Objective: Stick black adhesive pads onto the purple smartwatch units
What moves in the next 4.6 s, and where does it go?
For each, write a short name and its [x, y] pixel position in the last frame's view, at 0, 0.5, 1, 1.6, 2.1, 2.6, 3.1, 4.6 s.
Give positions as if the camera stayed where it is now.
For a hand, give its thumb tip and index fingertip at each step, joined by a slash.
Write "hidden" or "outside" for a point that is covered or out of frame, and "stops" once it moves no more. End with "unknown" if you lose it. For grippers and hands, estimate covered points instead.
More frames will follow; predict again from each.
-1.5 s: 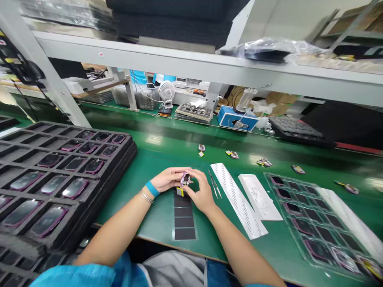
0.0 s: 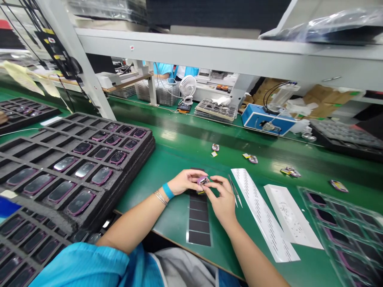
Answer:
purple smartwatch unit with yellow battery: [203, 181] [202, 174] [198, 175] [200, 175] [202, 181] [191, 177] [190, 179] [197, 186]
left hand: [203, 191]/[206, 176] [201, 179]/[202, 168] [200, 180]/[201, 168] [201, 181]/[202, 168] [201, 182]/[204, 174] [196, 174]/[194, 173] [195, 176]/[194, 173] [203, 183]/[202, 180]
right hand: [206, 185]/[205, 186] [260, 184]/[257, 184] [213, 178]/[211, 177] [203, 179]/[202, 177] [211, 177]/[207, 174] [201, 181]/[198, 181] [196, 186]/[195, 187] [203, 180]/[202, 175]

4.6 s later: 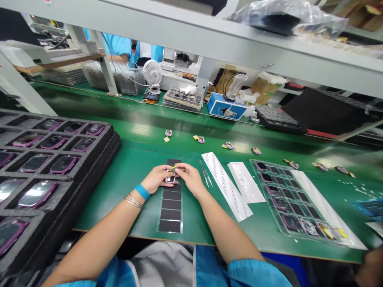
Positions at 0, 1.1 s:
right hand: [175, 170]/[175, 165] [170, 178]/[170, 165]

